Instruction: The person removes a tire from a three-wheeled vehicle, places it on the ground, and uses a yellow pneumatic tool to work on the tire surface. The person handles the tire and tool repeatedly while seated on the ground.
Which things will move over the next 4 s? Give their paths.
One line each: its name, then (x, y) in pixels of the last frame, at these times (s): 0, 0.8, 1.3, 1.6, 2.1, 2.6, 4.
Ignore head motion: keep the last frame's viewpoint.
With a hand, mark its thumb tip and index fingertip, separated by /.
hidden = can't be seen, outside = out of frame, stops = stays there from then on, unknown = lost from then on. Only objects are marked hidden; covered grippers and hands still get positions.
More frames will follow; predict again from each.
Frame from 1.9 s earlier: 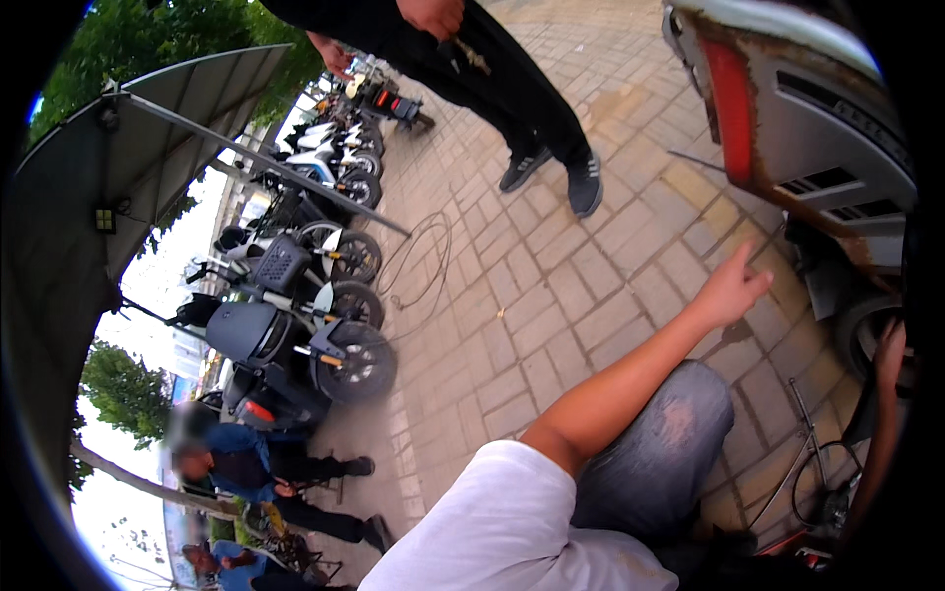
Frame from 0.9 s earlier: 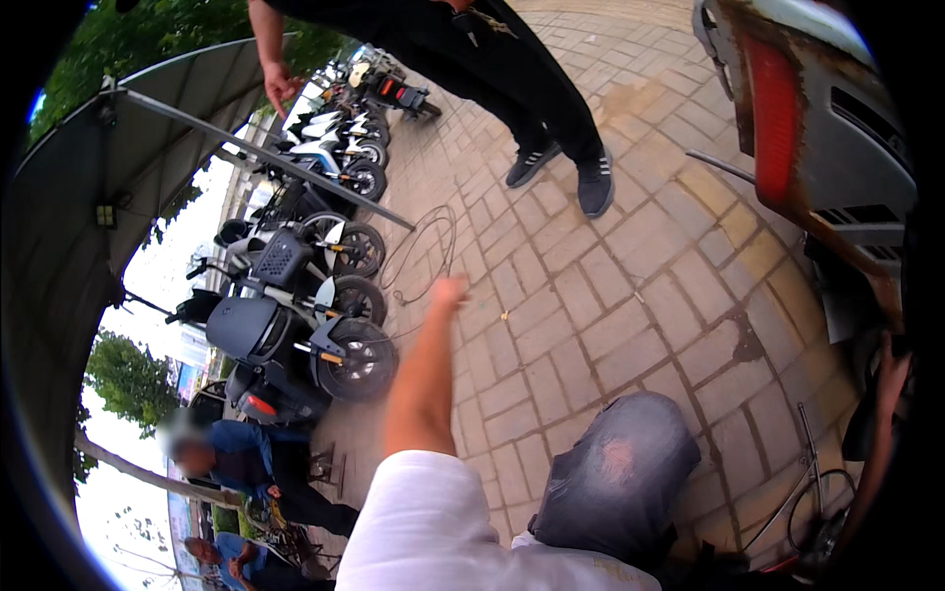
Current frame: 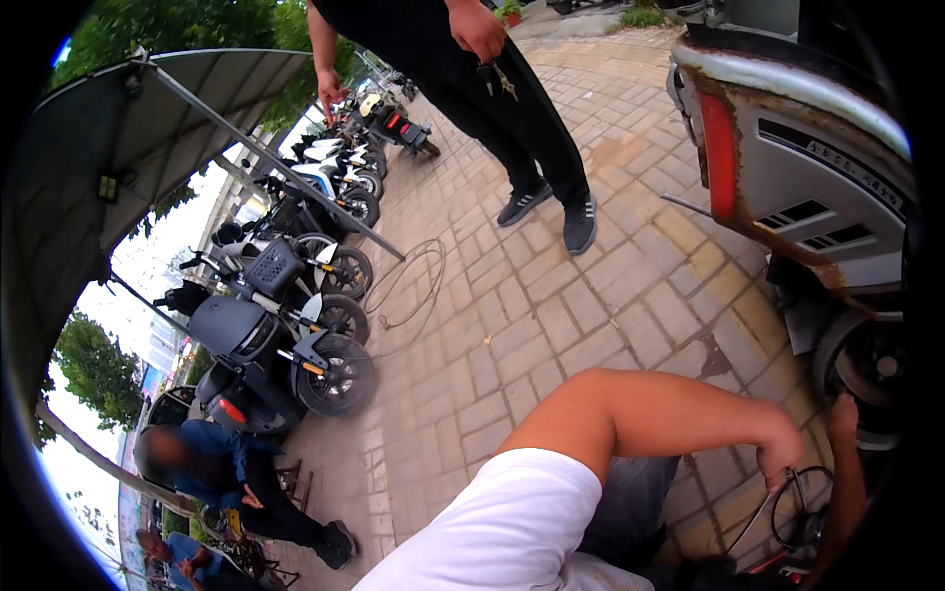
black rubber inner tube: (871, 421) (866, 403) (859, 388) (842, 386) hidden (881, 408) (851, 398)
metal T-handle socket wrench: (797, 495) (794, 470) (793, 478) (796, 483) (809, 442) stops
left hand: (766, 494)/(775, 473) (776, 461)/(781, 441) (774, 463)/(784, 442) (778, 457)/(784, 442) (759, 501)/(776, 478) (757, 494)/(773, 474) (756, 490)/(767, 473)
right hand: (837, 407)/(843, 390) (823, 389)/(839, 365) (830, 439)/(839, 421) (845, 449)/(851, 445) (812, 444)/(834, 423) (823, 371)/(826, 367) (820, 395)/(823, 392)

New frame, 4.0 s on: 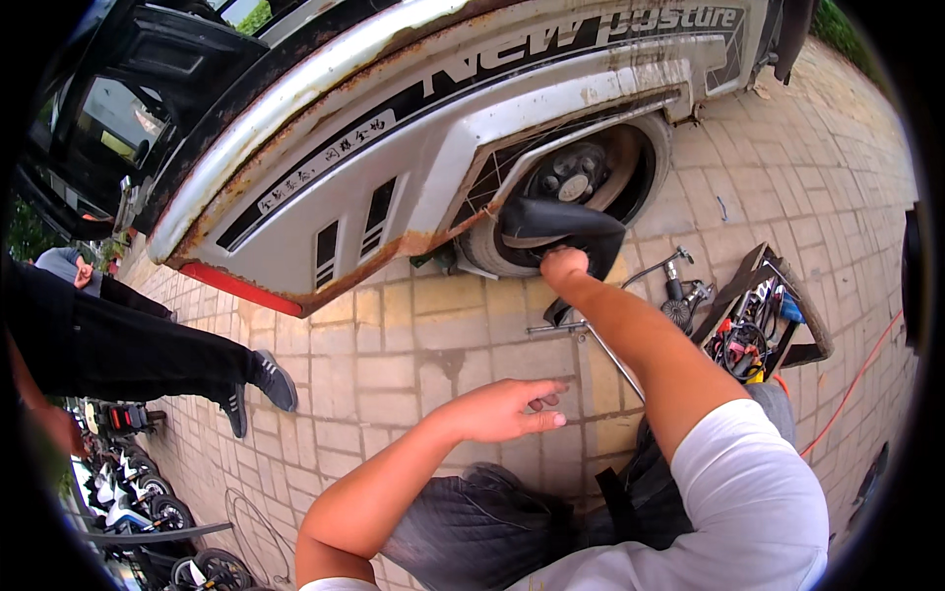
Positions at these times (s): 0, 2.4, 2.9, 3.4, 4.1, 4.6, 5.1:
black rubber inner tube: (579, 229) (574, 383) (583, 379) (559, 302) (609, 320) (588, 361) (592, 349)
left hand: (564, 422)/(564, 389) (571, 383)/(564, 362) (570, 380)/(565, 361) (544, 404)/(540, 378) (546, 398)/(544, 376) (561, 389)/(558, 370) (574, 359)/(568, 347)

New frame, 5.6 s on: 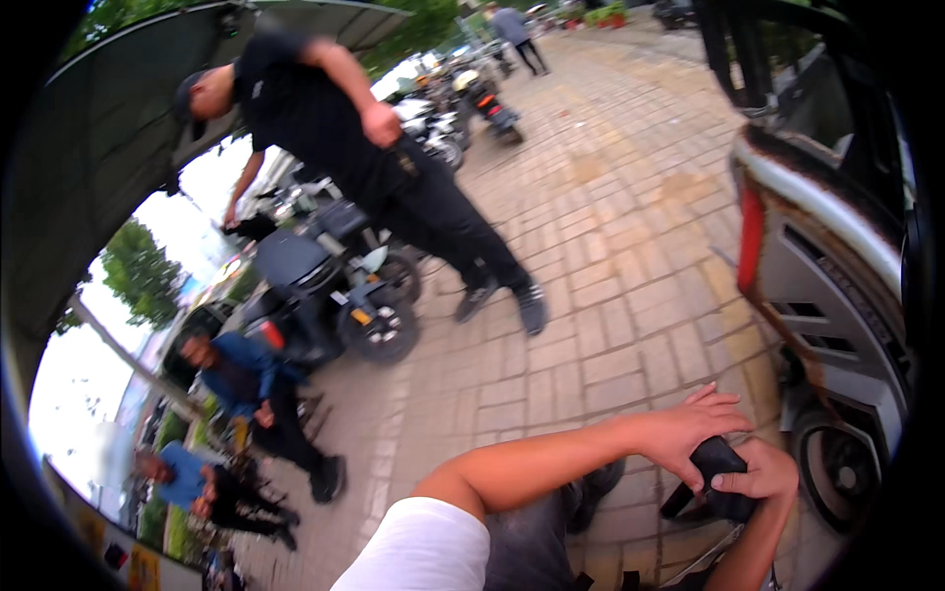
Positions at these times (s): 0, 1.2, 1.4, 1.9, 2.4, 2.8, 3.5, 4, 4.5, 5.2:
black rubber inner tube: (719, 476) (586, 447) (566, 441) (625, 451) (604, 458) (457, 465) (248, 563) hidden hidden (320, 559)
left hand: (690, 483)/(746, 422) (582, 419)/(605, 431) (565, 437)/(579, 435) (616, 445)/(625, 445) (589, 453)/(595, 454) (435, 453)/(449, 455) (222, 559)/(235, 563) unknown
right hand: (715, 488)/(707, 483) (619, 447)/(614, 457) (589, 433)/(588, 450) (646, 443)/(642, 454) (670, 480)/(666, 491) (641, 548)/(648, 551) (601, 466)/(600, 481) (407, 409)/(425, 411) (230, 562)/(241, 562) unknown

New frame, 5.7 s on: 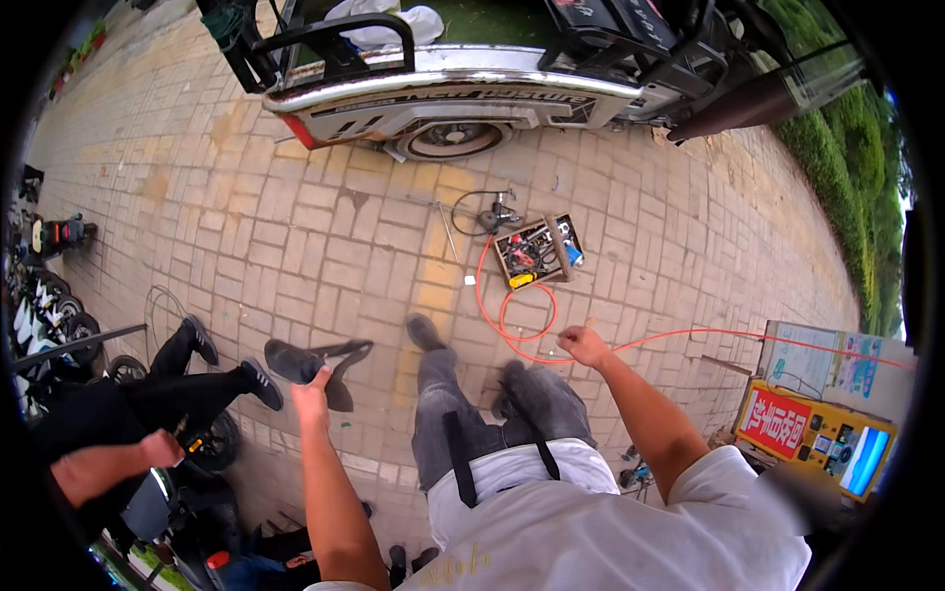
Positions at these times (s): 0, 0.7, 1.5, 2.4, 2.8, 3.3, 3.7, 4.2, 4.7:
black rubber inner tube: (313, 366) (371, 269) (362, 257) stops
tire inflator gauge with short black hose: (493, 219) (490, 218) (452, 223) (363, 254) (371, 246) (360, 272) (363, 274) (364, 262) (366, 263)
left hand: (326, 367)/(320, 364) (363, 272)/(360, 272) (418, 262)/(397, 241) (377, 250)/(375, 248) (377, 240)/(383, 236) (369, 268)/(370, 267) (372, 273)/(371, 274) (369, 257)/(373, 257) (371, 259)/(382, 260)
right hand: (559, 341)/(561, 339) (496, 239)/(496, 217) (452, 209)/(452, 209) (499, 195)/(503, 198) (496, 186)/(501, 185) (483, 171)/(491, 154) (477, 159)/(487, 156) (450, 229)/(457, 231) (496, 201)/(502, 201)

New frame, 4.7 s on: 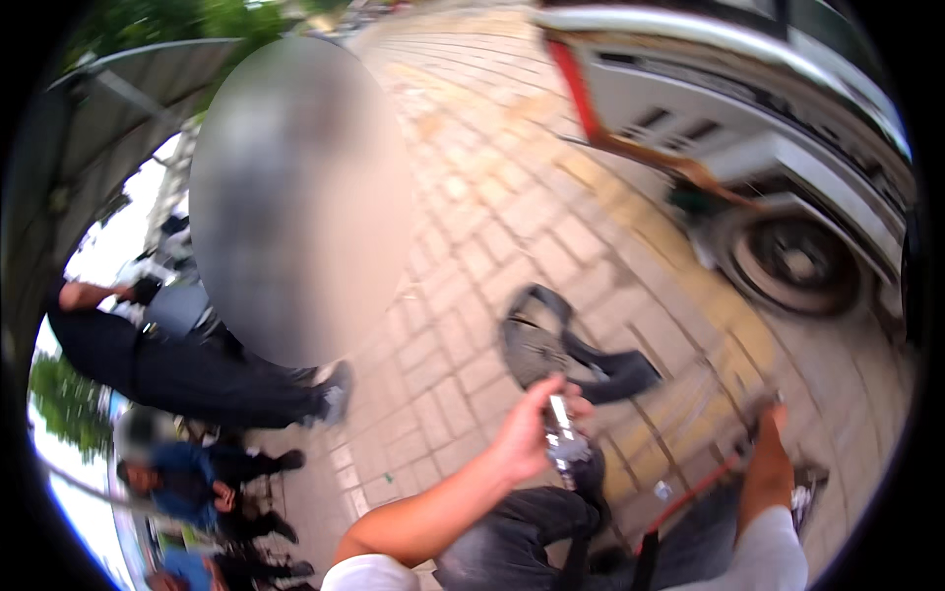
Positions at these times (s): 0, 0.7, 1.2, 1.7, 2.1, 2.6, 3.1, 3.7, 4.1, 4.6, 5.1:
black rubber inner tube: (591, 362) (591, 362) (591, 362) (591, 362) (591, 362) (591, 362) (591, 362) (564, 366) (565, 370) (560, 374) (536, 343)
tire inflator gauge with short black hose: (543, 377) (593, 311) (598, 305) (605, 303) (614, 307) (711, 479) (705, 439) (736, 421) (731, 374) (718, 350) (712, 391)
orange air hose with black coupler: (743, 446) (655, 486) (648, 492) (619, 477) (644, 470) (649, 474) (668, 430) stops
left hand: (552, 378)/(570, 393) (602, 289)/(610, 315) (622, 298)/(623, 331) (649, 302)/(651, 354) (650, 312)/(651, 352) (691, 512)/(706, 479) (554, 390)/(551, 388) (507, 345)/(489, 346) (512, 343)/(499, 343) (511, 357)/(496, 355) (482, 338)/(487, 319)
right hand: (763, 399)/(768, 403) (647, 433)/(643, 427) (632, 438)/(630, 429) (626, 442)/(624, 428) (660, 424)/(654, 411) (776, 332)/(746, 320) (789, 490)/(763, 481) (803, 484)/(777, 462) (747, 475)/(738, 473) (805, 473)/(793, 447) (885, 417)/(856, 365)

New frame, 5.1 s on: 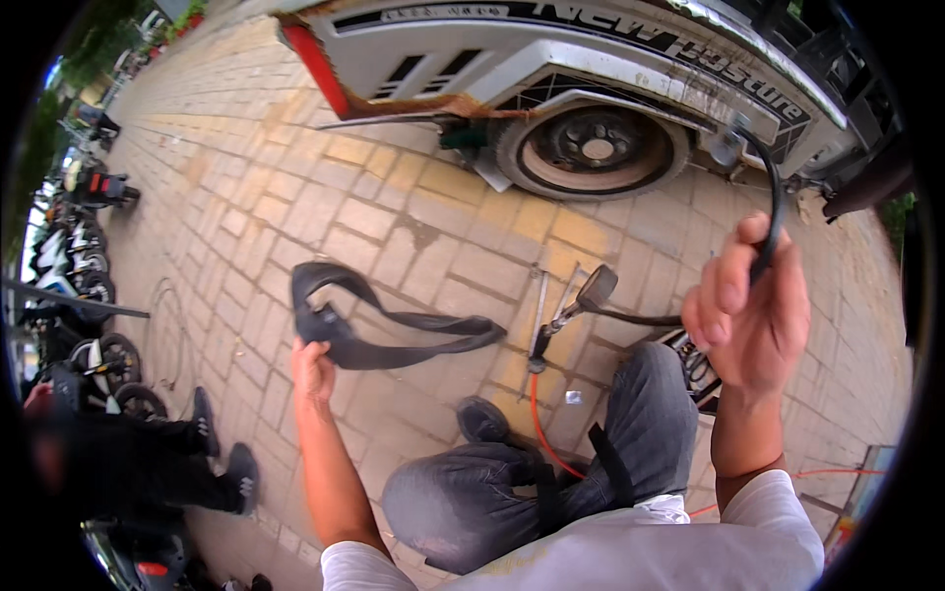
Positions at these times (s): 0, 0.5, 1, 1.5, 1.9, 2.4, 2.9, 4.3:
black rubber inner tube: (376, 322) (511, 326) (531, 317) (520, 312) (447, 335) (510, 374) (523, 388) (454, 364)
tire inflator gauge with short black hose: (591, 293) (698, 272) (691, 288) (631, 307) (601, 397) (555, 363) (559, 362) (518, 396)
left hand: (323, 341)/(319, 320) (534, 340)/(502, 316) (586, 333)/(541, 315) (557, 254)/(562, 257) (417, 268)/(437, 255) (435, 269)/(482, 279) (392, 306)/(476, 305) (499, 275)/(485, 263)
right hand: (802, 246)/(747, 211) (688, 268)/(644, 262) (720, 319)/(686, 322) (762, 320)/(720, 316) (683, 285)/(637, 274) (613, 308)/(587, 309) (545, 327)/(524, 330) (535, 287)/(519, 281)

